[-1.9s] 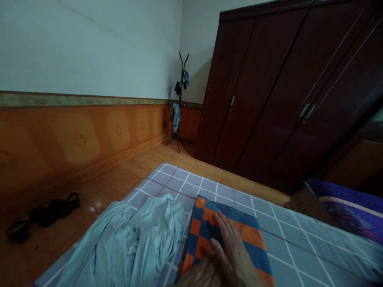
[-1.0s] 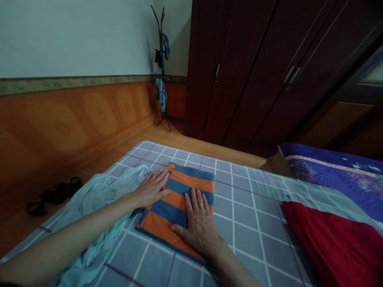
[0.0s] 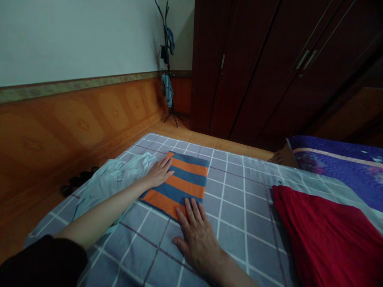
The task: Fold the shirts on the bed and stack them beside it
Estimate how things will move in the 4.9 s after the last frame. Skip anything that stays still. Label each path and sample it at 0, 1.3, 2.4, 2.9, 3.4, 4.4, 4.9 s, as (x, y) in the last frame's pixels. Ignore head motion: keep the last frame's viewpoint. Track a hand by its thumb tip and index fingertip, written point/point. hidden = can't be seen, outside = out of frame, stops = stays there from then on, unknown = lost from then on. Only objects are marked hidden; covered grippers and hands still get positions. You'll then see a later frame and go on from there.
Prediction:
orange and blue striped shirt: (180, 182) (181, 182) (184, 204) (360, 285) outside (308, 207) (308, 207)
left hand: (172, 171)/(172, 161) (160, 188)/(160, 183) unknown
right hand: (175, 240)/(176, 209) (160, 210)/(166, 184) (208, 226)/(212, 222) outside outside unknown

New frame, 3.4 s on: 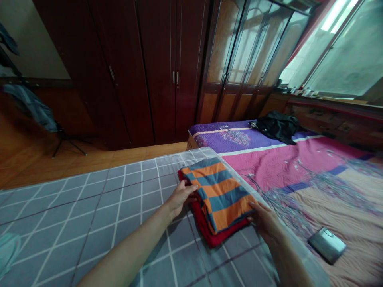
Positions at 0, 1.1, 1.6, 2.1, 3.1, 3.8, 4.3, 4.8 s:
orange and blue striped shirt: (219, 191) (171, 180) stops
light blue T-shirt: (7, 251) (7, 251) (7, 251) hidden outside outside outside (20, 255)

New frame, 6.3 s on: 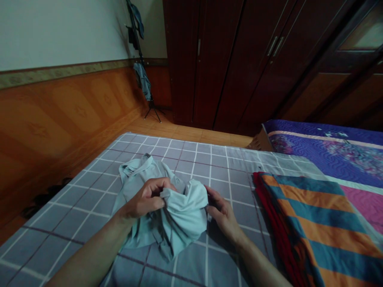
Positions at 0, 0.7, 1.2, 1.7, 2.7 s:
light blue T-shirt: (165, 207) (155, 205) (156, 203) (157, 214) (152, 207)
left hand: (165, 204)/(165, 201) (171, 206)/(175, 209) (166, 236)/(166, 233) (156, 194)/(153, 194) (142, 166)/(143, 165)
right hand: (207, 206)/(205, 187) (195, 222)/(184, 223) (198, 215)/(193, 196) (206, 208)/(210, 214) (183, 257)/(171, 251)

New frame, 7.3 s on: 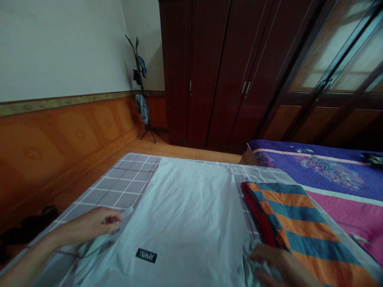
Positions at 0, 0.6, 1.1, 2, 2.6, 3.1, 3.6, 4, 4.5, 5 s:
light blue T-shirt: (186, 223) (194, 207) (194, 204) (188, 206) (189, 214) (189, 218) (189, 217) (191, 218) (193, 220) (186, 232)
left hand: (116, 227)/(119, 227) (165, 162)/(161, 163) (161, 158)/(160, 158) (161, 157)/(160, 158) (159, 168)/(153, 165) (115, 225)/(108, 228) (84, 237)/(86, 234) (127, 220)/(130, 206) (133, 271)/(135, 270) outside

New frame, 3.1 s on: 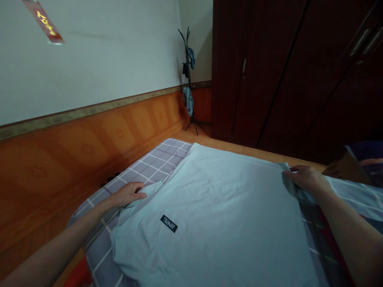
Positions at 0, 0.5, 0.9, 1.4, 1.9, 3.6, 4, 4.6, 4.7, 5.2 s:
light blue T-shirt: (215, 219) (216, 218) (219, 220) (218, 223) (204, 232) (191, 246) (197, 235) (199, 230) stops
left hand: (146, 194)/(141, 194) (126, 194)/(128, 192) (155, 193)/(160, 183) (145, 240)/(147, 240) (148, 279)/(152, 276) outside outside outside outside outside

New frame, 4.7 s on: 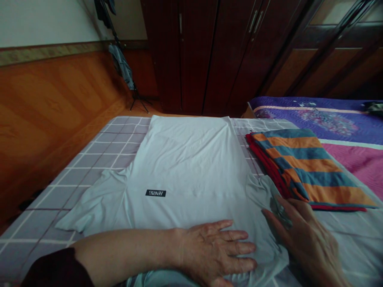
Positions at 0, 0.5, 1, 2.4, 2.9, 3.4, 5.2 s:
light blue T-shirt: (186, 183) (185, 183) (183, 184) (186, 183) (183, 183) (179, 183) (186, 174)
left hand: outside/(253, 266) (224, 251)/(220, 210) (226, 254)/(229, 222) (229, 258)/(232, 214) (210, 240)/(208, 198) (198, 249)/(200, 206) (258, 185)/(259, 167)
right hand: (270, 211)/(273, 198) (271, 210)/(275, 199) (279, 213)/(282, 212) (304, 190)/(300, 188) unknown

